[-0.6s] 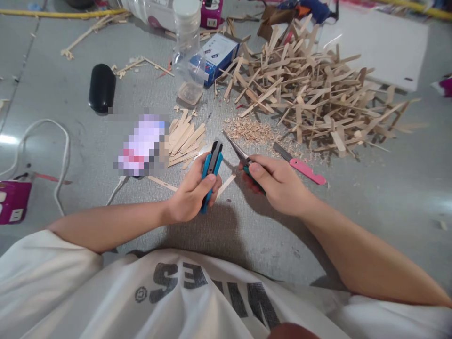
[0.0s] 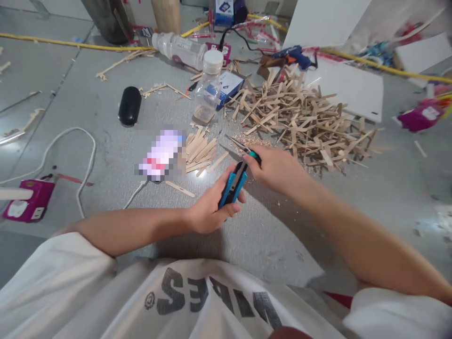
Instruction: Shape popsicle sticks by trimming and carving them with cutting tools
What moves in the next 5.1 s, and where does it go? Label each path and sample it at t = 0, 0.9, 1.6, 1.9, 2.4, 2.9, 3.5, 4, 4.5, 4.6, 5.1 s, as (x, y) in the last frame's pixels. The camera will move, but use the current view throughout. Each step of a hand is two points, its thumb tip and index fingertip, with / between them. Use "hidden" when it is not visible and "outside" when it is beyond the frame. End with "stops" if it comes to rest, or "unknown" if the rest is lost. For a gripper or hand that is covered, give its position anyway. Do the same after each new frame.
blue utility knife: (233, 186) (229, 181) (227, 183) (228, 183) (239, 199) (277, 183) (287, 190) (281, 190) (269, 195) (266, 196) (251, 194)
teal-handled needle-nose pliers: (251, 155) (249, 141) (264, 167) (287, 174) (282, 182) (286, 182) stops
wooden popsicle stick: (238, 190) (238, 190) (238, 190) (238, 190) (238, 190) (238, 190) (240, 199) (249, 195) (244, 174) stops
left hand: (240, 210)/(235, 165) (240, 197)/(234, 162) (229, 184)/(231, 163) (230, 187)/(231, 165) (240, 208)/(244, 181) (236, 190)/(231, 188) (226, 191)/(228, 194) (246, 201)/(237, 204) (248, 184)/(227, 188) (248, 183)/(225, 188) (248, 185)/(228, 190)
right hand: (244, 157)/(247, 161) (245, 145)/(252, 138) (260, 170)/(262, 166) (274, 179)/(276, 175) (269, 181)/(277, 179) (295, 175)/(271, 177) (307, 179)/(286, 185) (264, 183)/(266, 189) unknown

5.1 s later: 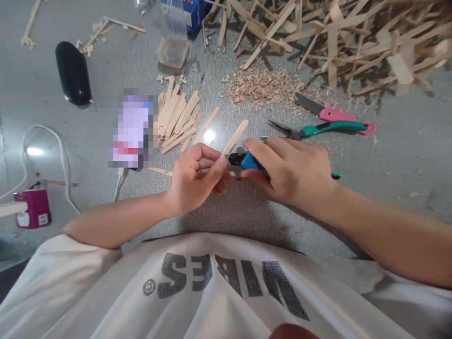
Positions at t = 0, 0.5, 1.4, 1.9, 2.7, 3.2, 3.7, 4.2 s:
blue utility knife: (252, 163) (250, 160) (250, 162) (252, 158) (263, 193) (260, 196) (245, 198) (256, 193)
wooden popsicle stick: (233, 140) (232, 140) (233, 141) (233, 140) (238, 147) (248, 149) (226, 138) (237, 138)
right hand: (238, 170)/(243, 146) (235, 166)/(244, 142) (237, 167)/(247, 149) (238, 167)/(249, 146) (237, 167)/(244, 186) (233, 164)/(241, 183) (213, 152)/(233, 175) (225, 156)/(234, 176)

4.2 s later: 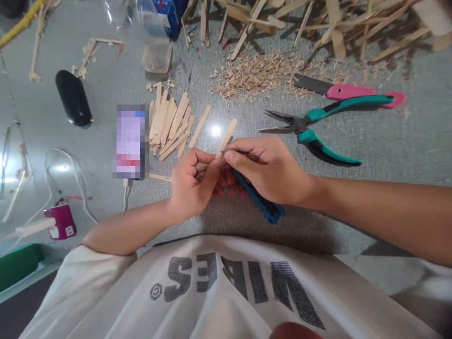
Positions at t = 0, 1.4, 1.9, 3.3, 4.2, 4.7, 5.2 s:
blue utility knife: (256, 194) (254, 197) (256, 196) (259, 200) (266, 195) (263, 195) (260, 191)
left hand: (232, 157)/(216, 169) (232, 162)/(219, 167) (233, 160)/(217, 168) (233, 162)/(220, 167) (233, 159)/(216, 166) (234, 160)/(217, 166) (233, 168)/(214, 168)
right hand: (219, 158)/(230, 178) (225, 157)/(233, 178) (225, 156)/(235, 179) (226, 159)/(238, 182) (216, 159)/(234, 179) (218, 159)/(234, 178) (209, 164)/(230, 172)

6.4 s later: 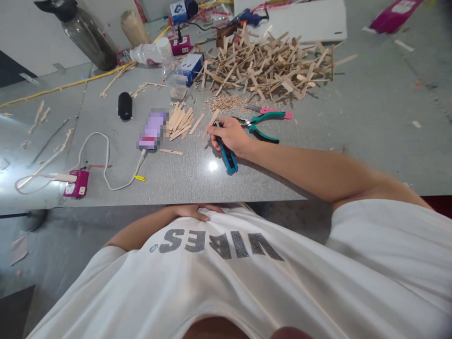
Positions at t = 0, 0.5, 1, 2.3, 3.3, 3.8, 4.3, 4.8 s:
blue utility knife: (226, 153) (226, 152) (227, 149) (227, 146) hidden hidden hidden (221, 143)
right hand: (201, 128)/(210, 131) (199, 128)/(211, 131) (199, 131)/(211, 136) (211, 135)/(215, 144) unknown

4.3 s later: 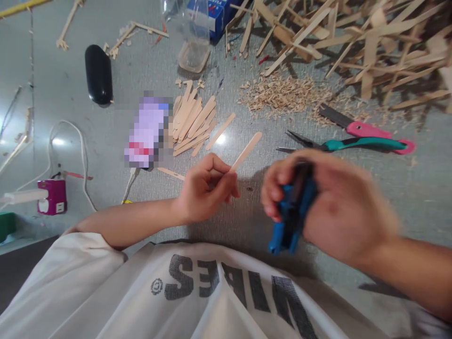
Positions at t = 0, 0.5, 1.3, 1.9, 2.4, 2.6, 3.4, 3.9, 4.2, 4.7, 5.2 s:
blue utility knife: hidden (264, 211) (275, 219) (276, 226) (276, 229) (280, 228) (281, 223) (287, 218) (288, 217) (281, 220) (281, 218)
wooden popsicle stick: (245, 153) (246, 156) (249, 161) (247, 166) (247, 169) (247, 163) (249, 160) (252, 157) (255, 157) (254, 158) (258, 158)
left hand: (240, 172)/(223, 177) (247, 175)/(225, 181) (241, 179)/(230, 186) (237, 191)/(230, 195) (232, 195)/(232, 200) (234, 190)/(233, 195) (238, 181)/(233, 187) (245, 180)/(234, 185) (250, 180)/(236, 185) (245, 179)/(235, 182) (251, 178)/(237, 183)

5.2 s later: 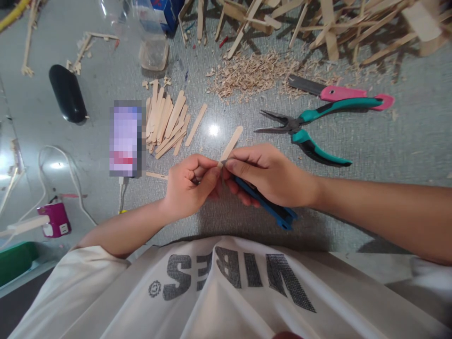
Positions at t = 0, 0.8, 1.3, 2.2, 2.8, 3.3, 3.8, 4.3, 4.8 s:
blue utility knife: (263, 201) (264, 204) (264, 200) (261, 201) (268, 209) (264, 202) (263, 200) (266, 205) (270, 204)
left hand: (226, 167)/(218, 175) (220, 173)/(219, 177) (224, 168)/(217, 175) (224, 170)/(216, 173) (221, 177)/(217, 183) (230, 169)/(214, 177) (229, 167)/(213, 173) (226, 171)/(215, 175) (225, 172)/(214, 178)
right hand: (219, 166)/(233, 183) (222, 168)/(233, 189) (223, 166)/(235, 186) (224, 164)/(230, 183) (222, 171)/(233, 193) (217, 168)/(235, 188) (218, 165)/(237, 185) (218, 167)/(232, 189) (218, 169)/(237, 190)

